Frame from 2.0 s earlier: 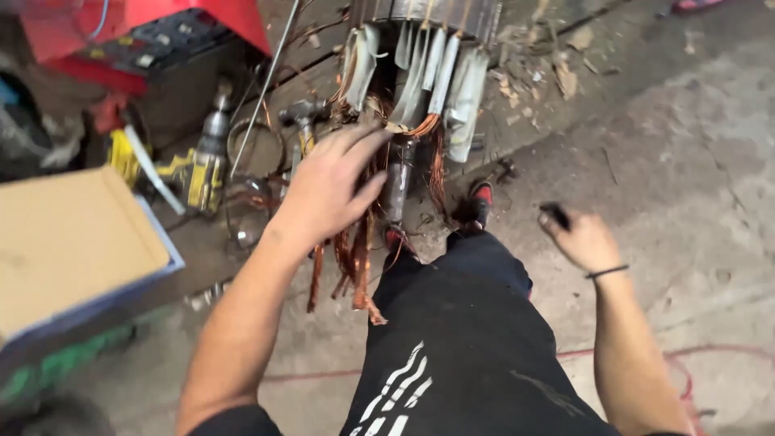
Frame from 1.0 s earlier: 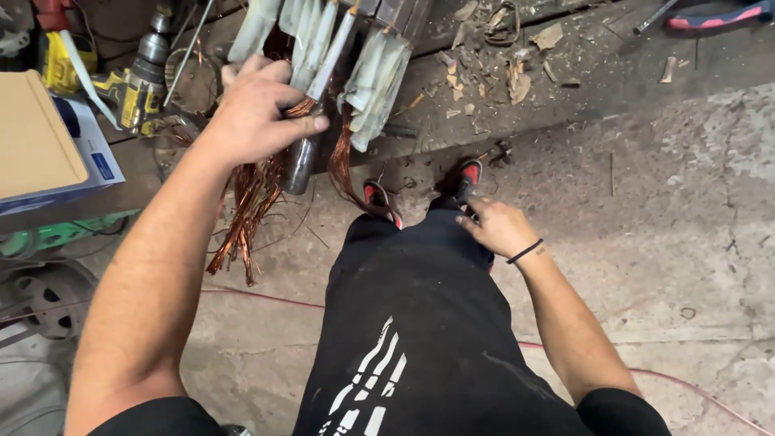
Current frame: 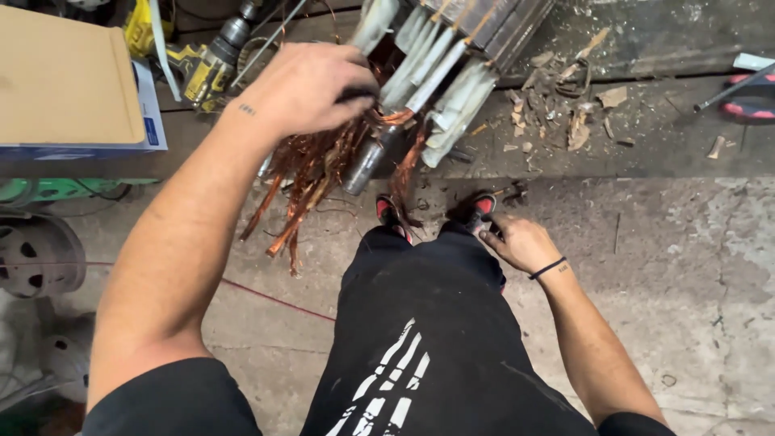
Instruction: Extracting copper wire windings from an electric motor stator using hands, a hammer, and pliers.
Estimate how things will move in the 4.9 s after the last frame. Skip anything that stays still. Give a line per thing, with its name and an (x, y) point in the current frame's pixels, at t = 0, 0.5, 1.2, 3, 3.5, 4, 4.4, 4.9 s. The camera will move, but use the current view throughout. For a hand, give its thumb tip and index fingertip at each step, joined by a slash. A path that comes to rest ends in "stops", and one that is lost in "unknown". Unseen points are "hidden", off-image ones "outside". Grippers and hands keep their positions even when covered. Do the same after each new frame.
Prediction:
copper wire bundle: (309, 170) (301, 144) (299, 145) (321, 123) stops
white insulation strip: (375, 24) (375, 41) (634, 57) stops
left hand: (370, 102)/(373, 89) outside/(346, 11) (361, 69)/(346, 83) (329, 214)/(340, 181) (264, 257)/(261, 232) (271, 240)/(276, 205) (201, 155)/(198, 117) (263, 233)/(251, 193)
right hand: (482, 234)/(491, 222) (465, 242)/(472, 229) (457, 164)/(456, 158) (562, 219)/(613, 190) (492, 256)/(454, 223) (475, 312)/(409, 216) (456, 309)/(396, 227) (420, 250)/(421, 227)

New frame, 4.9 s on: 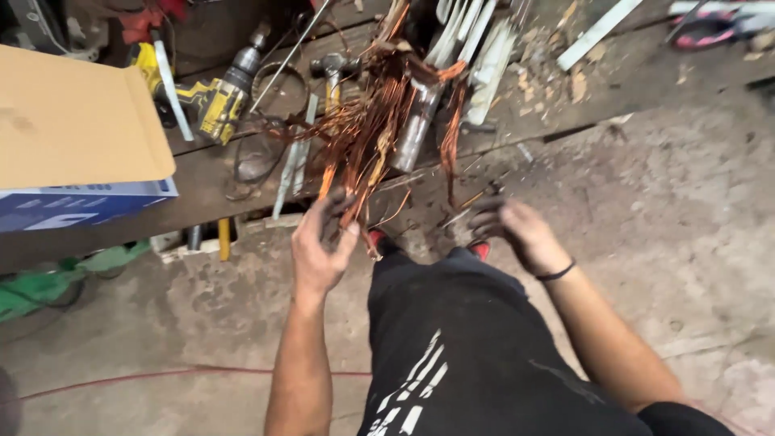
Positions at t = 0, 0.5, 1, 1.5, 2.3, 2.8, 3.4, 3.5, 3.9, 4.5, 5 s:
motor rotor with shaft: (472, 18) (472, 18) (472, 18) (472, 18) (472, 18) (472, 18) (472, 18) (472, 18) (472, 18) outside outside
copper wire bundle: (369, 121) (369, 121) (365, 128) (368, 124) (370, 127) (370, 127) (362, 148) (364, 146) (359, 143) (353, 143) (361, 160)
left hand: (356, 225)/(333, 190) (342, 221)/(333, 201) (337, 224)/(328, 200) (335, 223)/(326, 197) (335, 231)/(331, 195) (408, 99)/(410, 58) (431, 96)/(423, 54) (429, 94)/(424, 59) (425, 93)/(416, 69) (446, 83)/(415, 83) (458, 87)/(418, 84)
right hand: (501, 209)/(481, 200) (452, 219)/(452, 210) (431, 120)/(455, 70) (427, 95)/(445, 67) (440, 127)/(459, 87) (525, 135)/(531, 138) (515, 149)/(516, 141) (463, 122)/(464, 101) (419, 98)/(420, 29) outside outside

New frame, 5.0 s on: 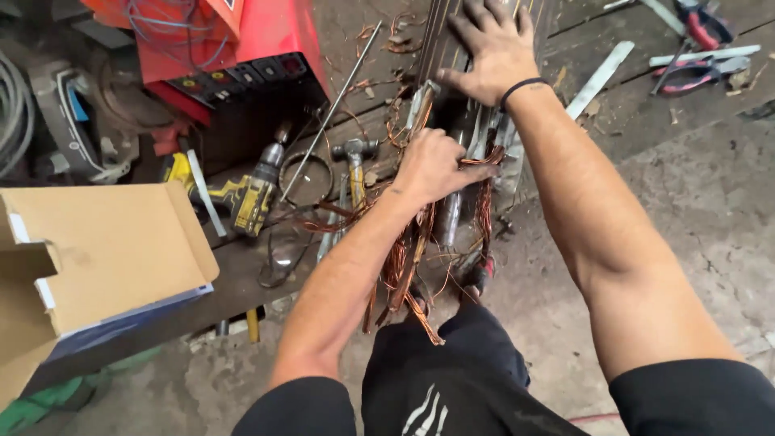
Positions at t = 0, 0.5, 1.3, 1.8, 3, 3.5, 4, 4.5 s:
motor rotor with shaft: (478, 46) (473, 92) (465, 165) stops
copper wire bundle: (409, 248) (412, 248) (412, 209) (414, 207) (392, 211) (396, 214) (405, 217) (423, 225)
left hand: (495, 172)/(451, 168) (463, 176)/(445, 135) (410, 282)/(411, 252) (415, 279)/(411, 249) unknown

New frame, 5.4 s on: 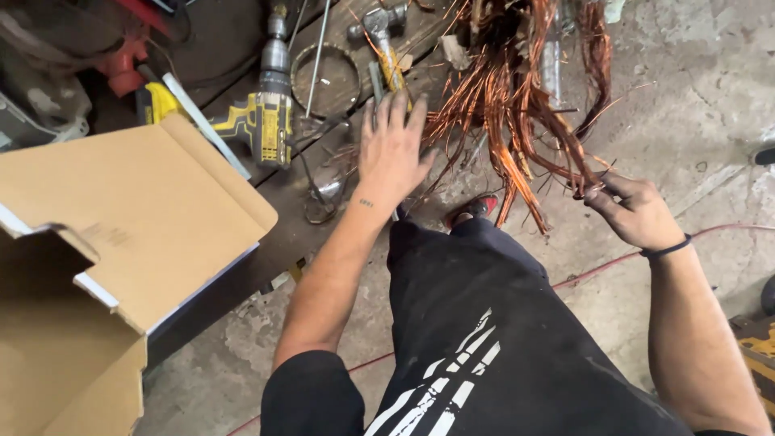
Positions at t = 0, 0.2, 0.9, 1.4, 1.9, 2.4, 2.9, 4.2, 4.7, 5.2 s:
motor rotor with shaft: (551, 48) (551, 48) (551, 48) (551, 48) (551, 48) (551, 48) (551, 48) outside outside outside
copper wire bundle: (503, 91) (504, 90) (511, 87) (512, 83) (509, 95) (509, 95) (509, 95) (534, 91) (456, 111) outside
left hand: (440, 150)/(421, 102) (453, 145)/(428, 122) (470, 159)/(450, 150) (465, 154)/(443, 140) (465, 153)/(456, 114) (581, 192)/(570, 145) (622, 204)/(553, 192) outside outside outside
right hand: (588, 194)/(586, 186) (587, 191)/(583, 193) (595, 181)/(589, 172) (587, 194)/(586, 177) (630, 214)/(631, 201) (670, 189)/(659, 175) (700, 116)/(684, 101) outside outside outside

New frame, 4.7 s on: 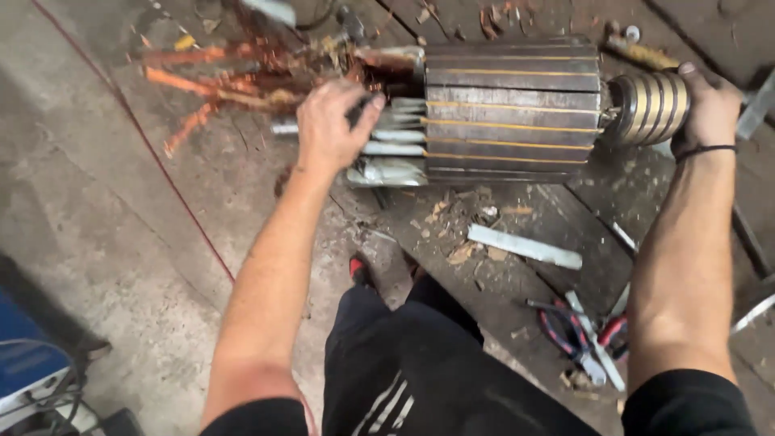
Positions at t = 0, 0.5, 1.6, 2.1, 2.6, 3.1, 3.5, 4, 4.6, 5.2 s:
motor rotor with shaft: (511, 111) (493, 148) (502, 136) (507, 132) stops
copper wire bundle: (260, 79) outside outside outside stops
thin steel rod: (663, 281) (663, 281) (663, 281) (663, 281) (663, 281) (663, 281) (663, 281) (717, 304) (631, 417) (597, 406)
silver locking pliers: (740, 319) (740, 319) (740, 319) (740, 319) (740, 319) (740, 319) outside outside (689, 412) (660, 410)
left hand: (380, 100)/(373, 97) (413, 31)/(407, 32) (421, 85)/(430, 57) (484, 210)/(473, 151) (479, 209)/(476, 148) (463, 217)/(476, 164) (457, 290)/(464, 253) (523, 363)/(525, 332) outside/(564, 404) outside/(546, 407)
right hand: (680, 64)/(677, 70) (642, 232)/(639, 235) (492, 254)/(533, 233) (611, 414)/(620, 405) (521, 321)/(543, 310) (623, 346)/(639, 351) (739, 298)/(750, 277) (735, 315)/(766, 310) (639, 430)/(615, 400) (597, 415)/(602, 394)

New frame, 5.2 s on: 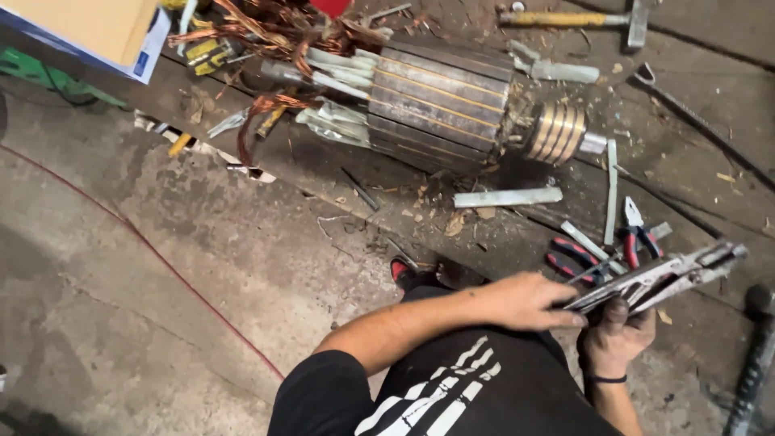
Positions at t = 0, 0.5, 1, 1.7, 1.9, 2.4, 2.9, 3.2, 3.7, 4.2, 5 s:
thin steel rod: (612, 288) (561, 220) (580, 178) (540, 154) (530, 156) (568, 159) (530, 158) (537, 163) (557, 155) (556, 157) (545, 159)
silver locking pliers: (672, 276) (619, 332) (730, 243) (716, 255) stops
small sledgehammer with dark handle: (756, 357) (756, 357) (756, 357) (756, 357) (756, 357) (756, 357) outside (754, 363) (579, 336) (661, 263) (705, 316)
left hand: (582, 325)/(572, 312) (607, 242)/(621, 237) (637, 208)/(618, 205) (564, 156)/(551, 160) (543, 167)/(537, 160) (584, 171)/(563, 165) (539, 165)/(522, 151) (542, 167)/(523, 153) (550, 157)/(531, 144) (549, 157)/(528, 145) (533, 160)/(518, 143)
right hand: (620, 303)/(622, 291) (616, 373)/(621, 327) (713, 267)/(726, 264) (711, 285)/(717, 276) (657, 254)/(660, 242) (606, 179)/(606, 186) (722, 338)/(756, 353) (733, 338)/(746, 363) (559, 328)/(546, 342) (618, 271)/(611, 270) (664, 297)/(646, 315)

